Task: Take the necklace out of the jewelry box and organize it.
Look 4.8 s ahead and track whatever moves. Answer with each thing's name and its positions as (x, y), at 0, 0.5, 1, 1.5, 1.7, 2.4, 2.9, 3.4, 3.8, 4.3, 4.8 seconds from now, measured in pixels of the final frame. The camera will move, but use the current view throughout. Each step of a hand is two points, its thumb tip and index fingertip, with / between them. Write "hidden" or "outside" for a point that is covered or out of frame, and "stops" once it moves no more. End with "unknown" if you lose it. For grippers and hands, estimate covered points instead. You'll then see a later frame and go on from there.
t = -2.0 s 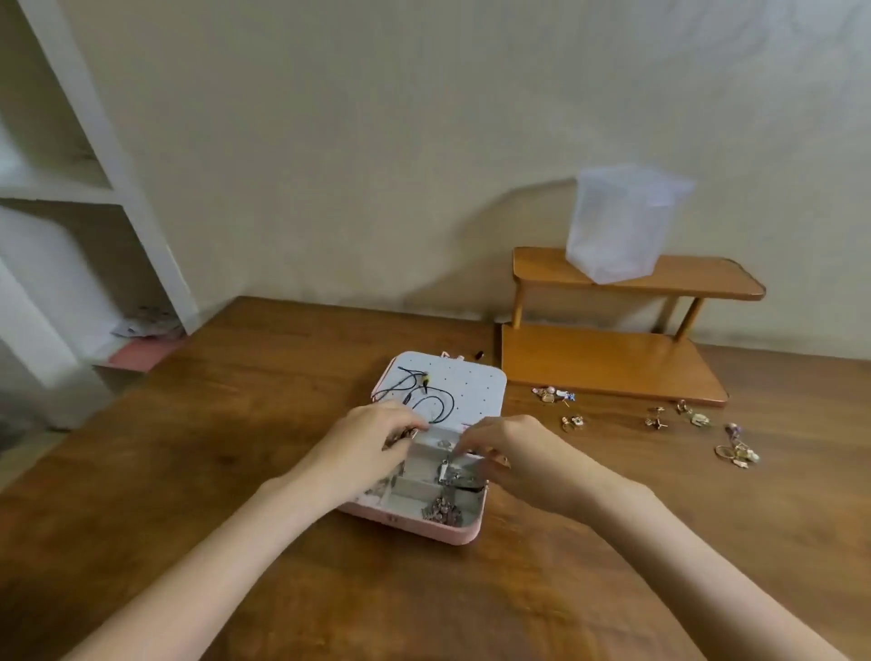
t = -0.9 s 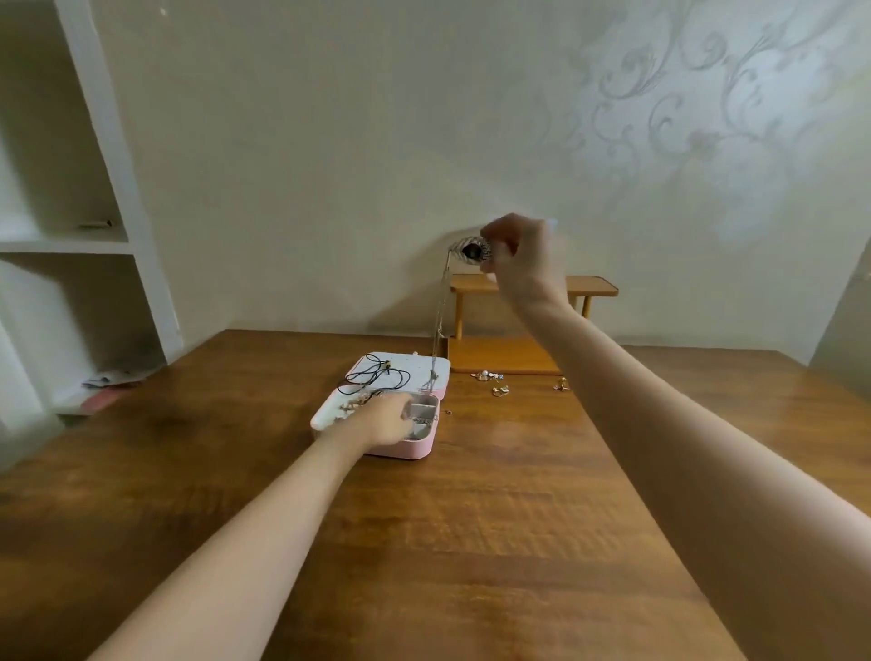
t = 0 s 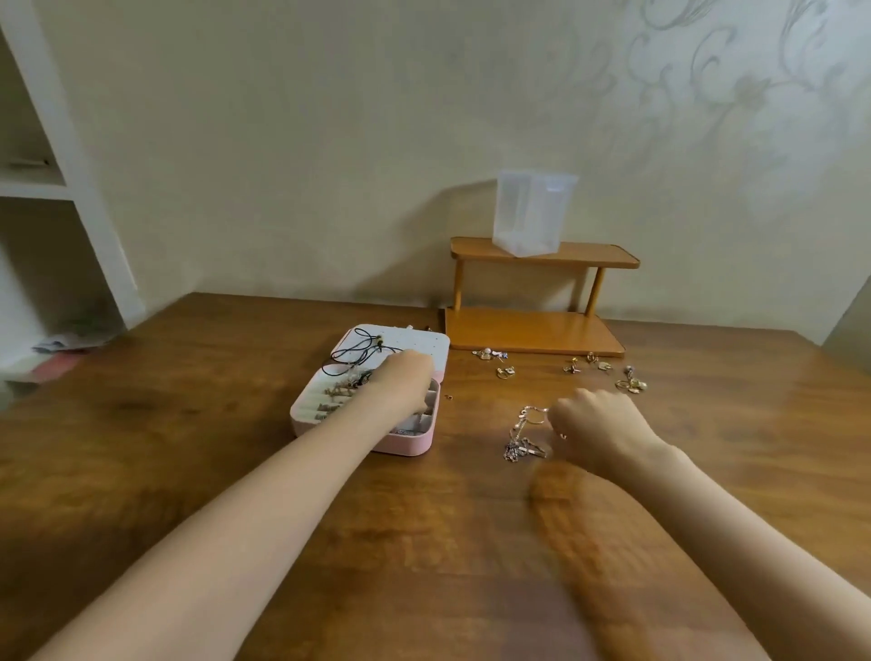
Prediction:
silver feather pendant necklace: (531, 431) (564, 435) stops
long silver link chain: hidden (412, 354) (381, 524) (378, 489) stops
black cord necklace: (357, 352) (357, 352) (357, 352) (357, 352) (357, 352) (373, 348) (354, 310) (477, 190) (490, 374) (463, 439) (456, 446)
silver charm necklace: (399, 431) (399, 431) (396, 431) (393, 430) (392, 430) (402, 429) (421, 321) (559, 317) (624, 407) (618, 412) (612, 418)
rose gold chain necklace: hidden hidden (349, 392) (349, 392) (349, 392) (349, 392) (349, 392) (349, 392) (349, 392) (349, 392) (359, 364)
left hand: (422, 399)/(418, 393) (426, 343)/(424, 340) (392, 488)/(390, 482) (332, 370)/(346, 367) (354, 389)/(370, 344) (358, 355)/(369, 355) (354, 303)/(354, 290) (480, 146)/(489, 136) (505, 360)/(511, 347) (449, 405)/(467, 385) (342, 408)/(352, 397)
right hand: (548, 418)/(557, 419) (477, 351)/(471, 357) (400, 410)/(379, 420) (398, 430)/(394, 423) (395, 425)/(369, 429) (403, 426)/(385, 431) (426, 318)/(424, 315) (565, 322)/(563, 321) (631, 392)/(623, 390) (506, 359)/(494, 365) (346, 384)/(337, 384)

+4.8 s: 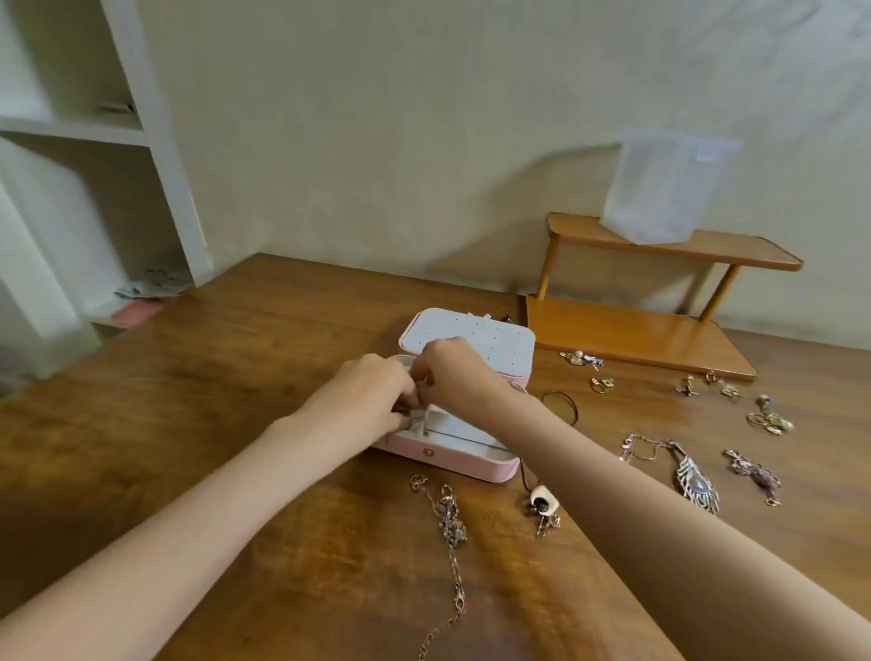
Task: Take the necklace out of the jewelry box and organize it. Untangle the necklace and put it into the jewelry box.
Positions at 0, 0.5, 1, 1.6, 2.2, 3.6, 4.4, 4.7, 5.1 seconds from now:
silver feather pendant necklace: (689, 478) (689, 478) (689, 478) (689, 478) (665, 432) (710, 421) (689, 452) stops
1993 pendant necklace: (396, 396) (393, 380) (461, 403) (681, 600) stops
rose gold chain necklace: (437, 361) (454, 330) (529, 349) (797, 560) stops
left hand: (412, 409)/(423, 396) (389, 351)/(401, 354) (523, 330)/(527, 340) (715, 524)/(741, 538) (635, 437)/(631, 431) (656, 345)/(674, 347) (641, 374)/(647, 357) (648, 381)/(656, 376) (670, 380)/(667, 381)
right hand: (416, 379)/(406, 376) (458, 305)/(453, 313) (529, 295)/(533, 296) (792, 500)/(765, 501) (679, 399)/(686, 404) (699, 334)/(693, 345) (649, 375)/(644, 373) (652, 373)/(661, 380) (670, 374)/(659, 381)

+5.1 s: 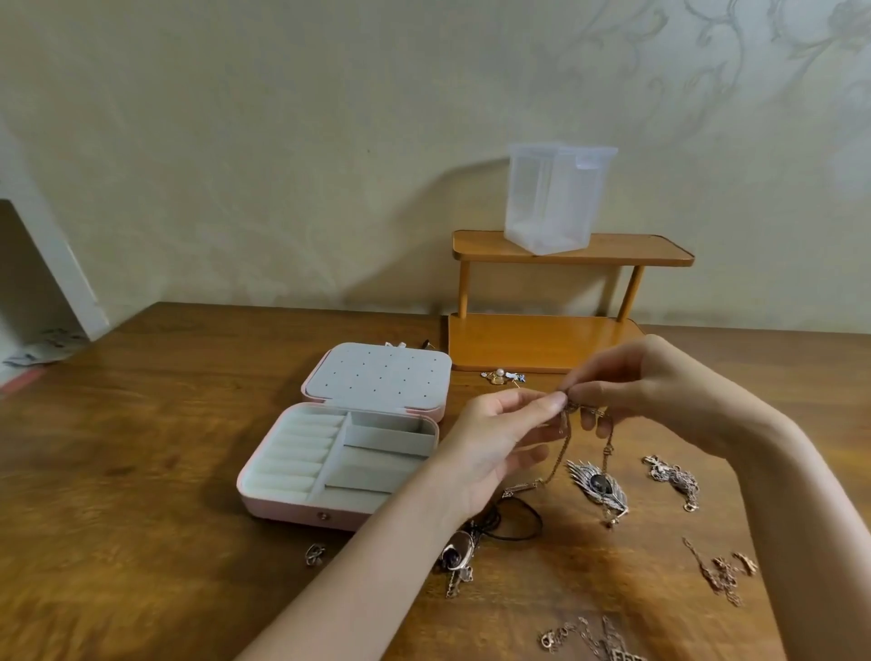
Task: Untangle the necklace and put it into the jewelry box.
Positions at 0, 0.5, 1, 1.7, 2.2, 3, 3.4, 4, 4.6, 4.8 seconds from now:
silver feather pendant necklace: (595, 477) (600, 484) (607, 486) (624, 487) (617, 480) (602, 480) (605, 480) (612, 480) (602, 483) (603, 483)
thin chain with small pendant: hidden hidden (421, 382) (575, 400) (569, 447) stops
left hand: (568, 401)/(568, 401) (424, 418)/(429, 409) (423, 345)/(439, 346) (583, 316)/(608, 311) (562, 365)/(573, 368) (555, 399)/(559, 376) (549, 389)/(546, 366) (575, 391)/(559, 367) (550, 408)/(556, 396) (552, 403)/(554, 396)
right hand: (567, 396)/(557, 405) (548, 407)/(541, 414) (557, 399)/(549, 405) (598, 413)/(591, 420) (572, 381)/(563, 387) (555, 396)/(551, 402) (560, 390)/(551, 391) (567, 397)/(565, 399) (551, 403)/(556, 414) (539, 390)/(550, 410)

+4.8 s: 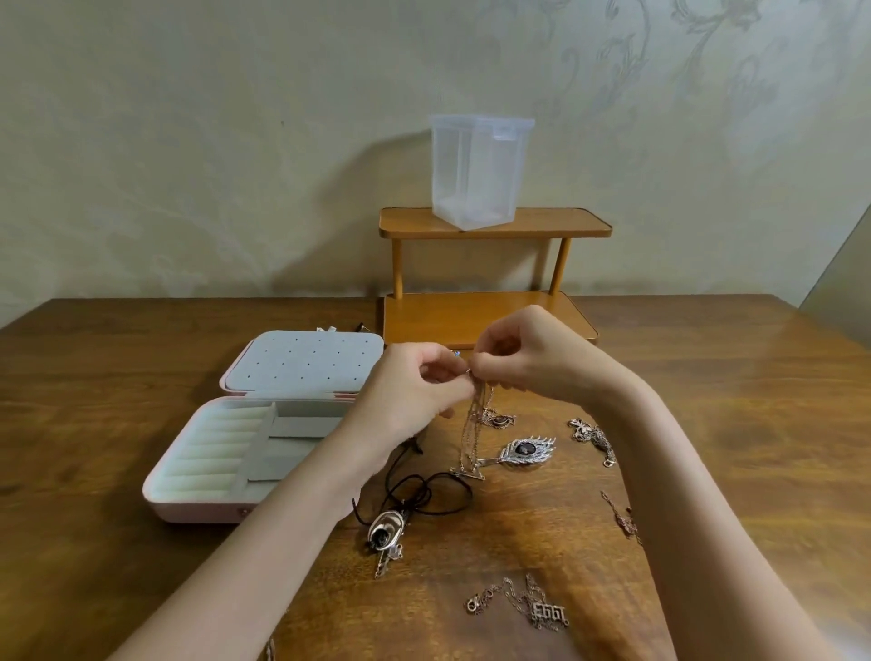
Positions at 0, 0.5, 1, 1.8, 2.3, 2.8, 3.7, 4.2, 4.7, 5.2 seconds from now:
silver feather pendant necklace: (519, 448) (514, 448) (517, 446) (508, 448) (509, 458) (504, 451) (480, 456) (482, 465) (483, 466) (490, 466)
left hand: (475, 376)/(476, 369) (479, 341)/(481, 346) (476, 339)/(483, 342) (470, 317)/(472, 327) (485, 344)/(482, 345) (498, 349)/(488, 343) (465, 332)/(465, 333) (483, 342)/(490, 341) (471, 341)/(487, 341) (493, 348)/(508, 340)
right hand: (458, 363)/(473, 383) (476, 355)/(478, 366) (474, 329)/(487, 339) (462, 349)/(470, 349) (488, 344)/(497, 347) (490, 323)/(496, 318) (574, 207)/(544, 305) (509, 378)/(489, 383) (513, 347)/(506, 346) (529, 311)/(526, 320)

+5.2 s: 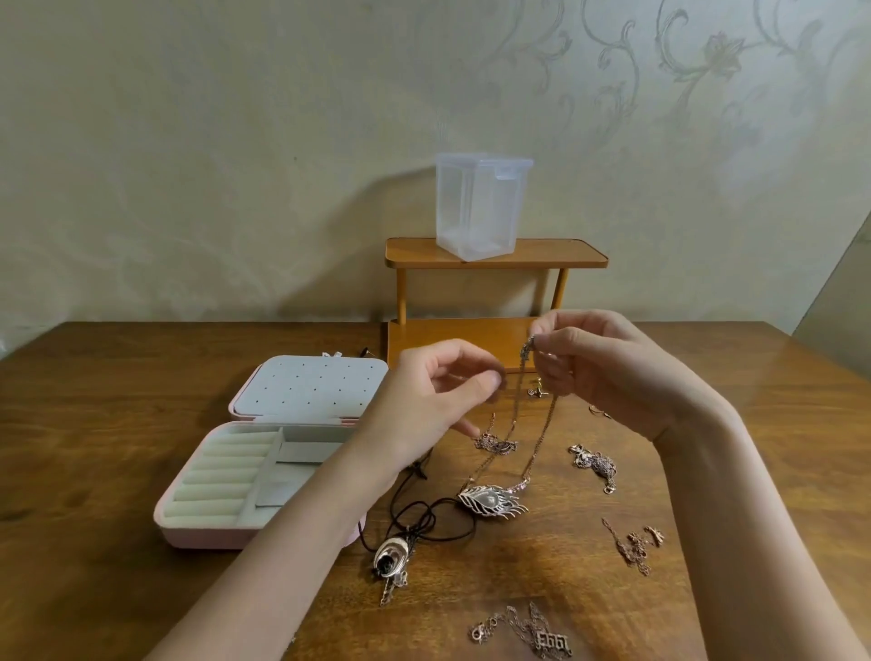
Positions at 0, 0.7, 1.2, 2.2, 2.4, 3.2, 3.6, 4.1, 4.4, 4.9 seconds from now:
left hand: (496, 378)/(511, 371) (487, 371)/(488, 371) (484, 396)/(483, 395) (465, 409)/(461, 414) (464, 411)/(471, 416) (469, 408)/(464, 420) (475, 422)/(470, 402) (463, 412)/(449, 403) (472, 410)/(461, 401) (475, 406)/(454, 396)
right hand: (531, 343)/(528, 351) (509, 355)/(491, 368) (480, 393)/(473, 392) (462, 412)/(467, 411) (464, 414)/(468, 416) (462, 423)/(477, 424) (466, 425)/(479, 422) (461, 434)/(467, 432) (465, 430)/(467, 425) (460, 436)/(469, 437)

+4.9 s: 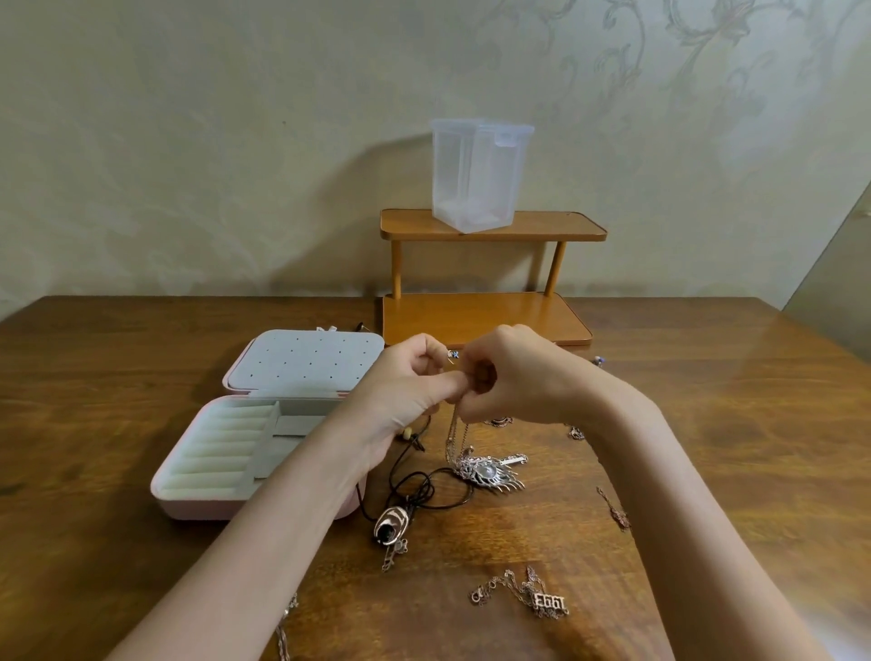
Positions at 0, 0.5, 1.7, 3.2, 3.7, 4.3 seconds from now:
left hand: (475, 378)/(454, 368) (462, 378)/(461, 362) (493, 399)/(478, 365) (486, 396)/(460, 361) (476, 397)/(463, 369) (465, 386)/(461, 366)
right hand: (459, 408)/(469, 408) (464, 391)/(458, 389) (470, 409)/(480, 402) (467, 407)/(475, 404) (475, 420)/(483, 417) (476, 403)/(476, 405)

